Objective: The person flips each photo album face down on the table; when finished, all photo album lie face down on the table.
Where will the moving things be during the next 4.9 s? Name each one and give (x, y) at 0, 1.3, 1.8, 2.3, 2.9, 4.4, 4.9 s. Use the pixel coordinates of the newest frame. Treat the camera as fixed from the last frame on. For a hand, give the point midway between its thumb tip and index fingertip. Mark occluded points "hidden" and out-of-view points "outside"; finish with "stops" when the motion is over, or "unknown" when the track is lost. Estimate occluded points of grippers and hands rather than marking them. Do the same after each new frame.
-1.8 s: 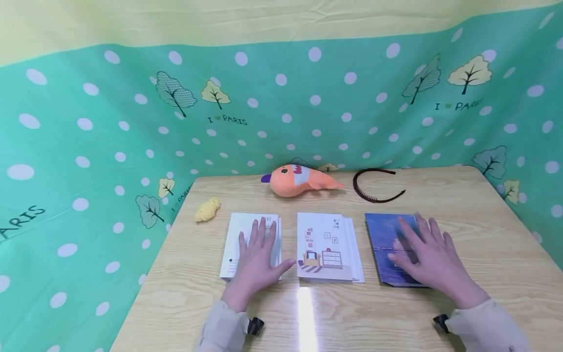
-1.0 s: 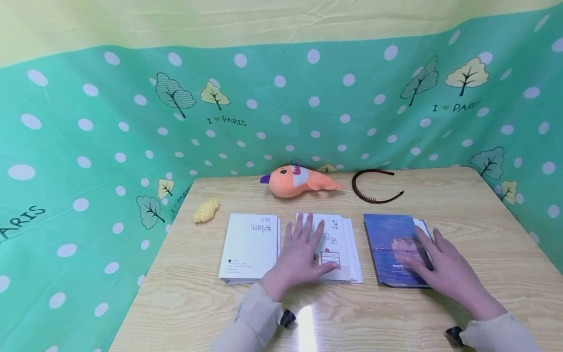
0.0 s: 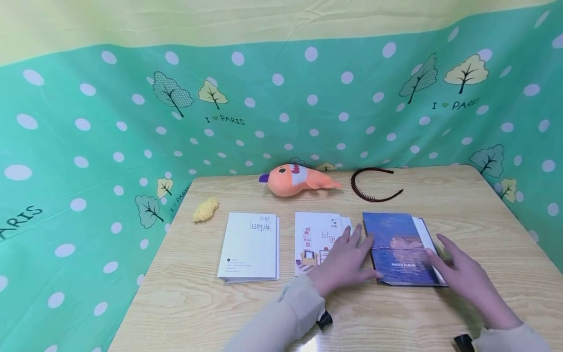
blue seascape photo album: (403, 249) (404, 248) (405, 247) (408, 245) (406, 242) (389, 237) (399, 238)
left hand: (379, 256) (389, 262) (390, 264) (392, 267) (406, 264) (397, 242) (389, 246)
right hand: (436, 243) (442, 240) (449, 236) (452, 231) (439, 230) (400, 249) (410, 253)

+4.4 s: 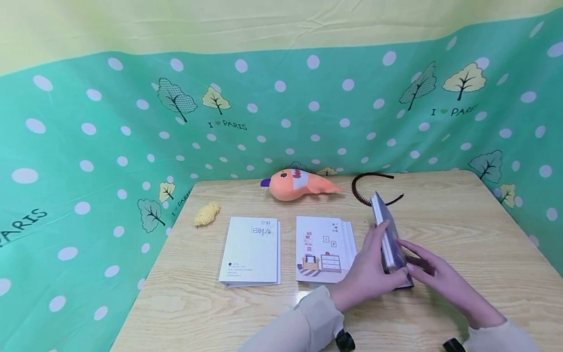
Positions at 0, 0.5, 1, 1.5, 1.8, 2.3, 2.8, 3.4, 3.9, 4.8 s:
blue seascape photo album: (390, 241) (400, 242) (400, 247) (403, 249) stops
left hand: (398, 246) (391, 250) (390, 259) (391, 265) (387, 269) (376, 263) (346, 255) (326, 261) (327, 267) (327, 266)
right hand: (401, 253) (411, 257) (421, 262) (424, 266) (422, 264) (403, 254) (381, 252) (356, 255) (350, 254) (358, 250)

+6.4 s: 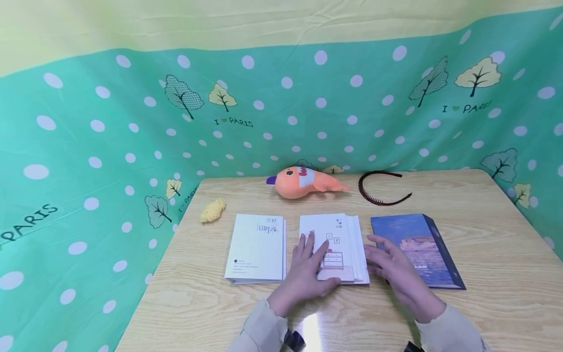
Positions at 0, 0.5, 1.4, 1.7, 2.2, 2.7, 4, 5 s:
white photo album with furniture drawing: (333, 248) (334, 248) (335, 245) (336, 242) (335, 240) (334, 239) (336, 237) (334, 241)
left hand: (331, 263) (336, 262) (342, 254) (343, 252) (344, 248) (337, 244) (319, 239) (317, 246)
right hand: (366, 245) (369, 243) (368, 239) (365, 238) (360, 239) (348, 248) (347, 259) (348, 258)

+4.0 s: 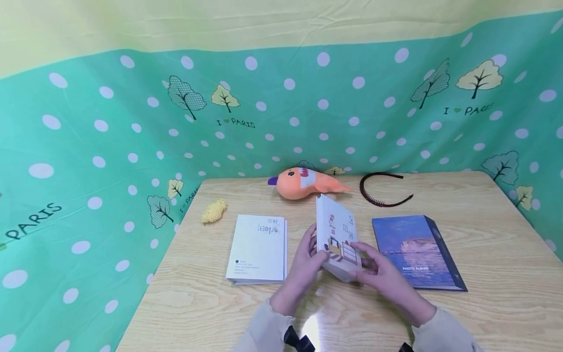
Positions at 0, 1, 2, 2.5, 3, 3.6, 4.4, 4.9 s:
white photo album with furniture drawing: (338, 238) (335, 242) (333, 246) stops
left hand: (321, 239) (319, 247) (318, 259) (318, 262) (315, 260) (295, 250) (257, 244) (246, 245)
right hand: (348, 260) (349, 259) (349, 263) (348, 266) (345, 264) (329, 260) (306, 266) (291, 270)

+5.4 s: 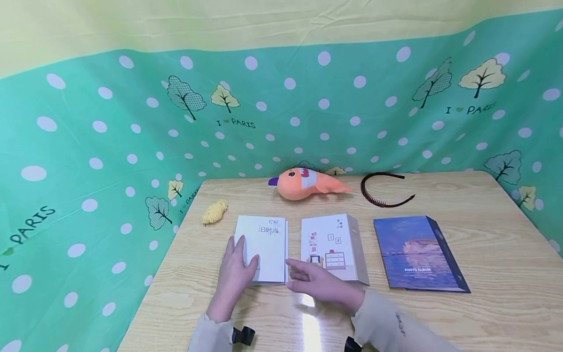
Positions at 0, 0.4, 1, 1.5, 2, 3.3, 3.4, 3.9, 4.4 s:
right hand: (283, 274) (279, 275) (283, 272) (287, 267) (284, 269) (285, 267) (285, 267) (286, 264) (289, 262)

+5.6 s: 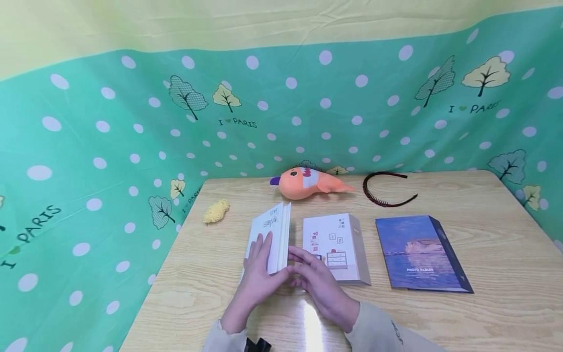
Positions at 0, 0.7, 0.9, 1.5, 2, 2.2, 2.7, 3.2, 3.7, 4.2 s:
left hand: (277, 252) (272, 249) (266, 246) (254, 242) (239, 240) (234, 242) (230, 246) (237, 250) (243, 258) (246, 260)
right hand: (287, 259) (280, 264) (279, 267) (279, 268) (278, 269) (279, 269) (280, 266) (278, 268) stops

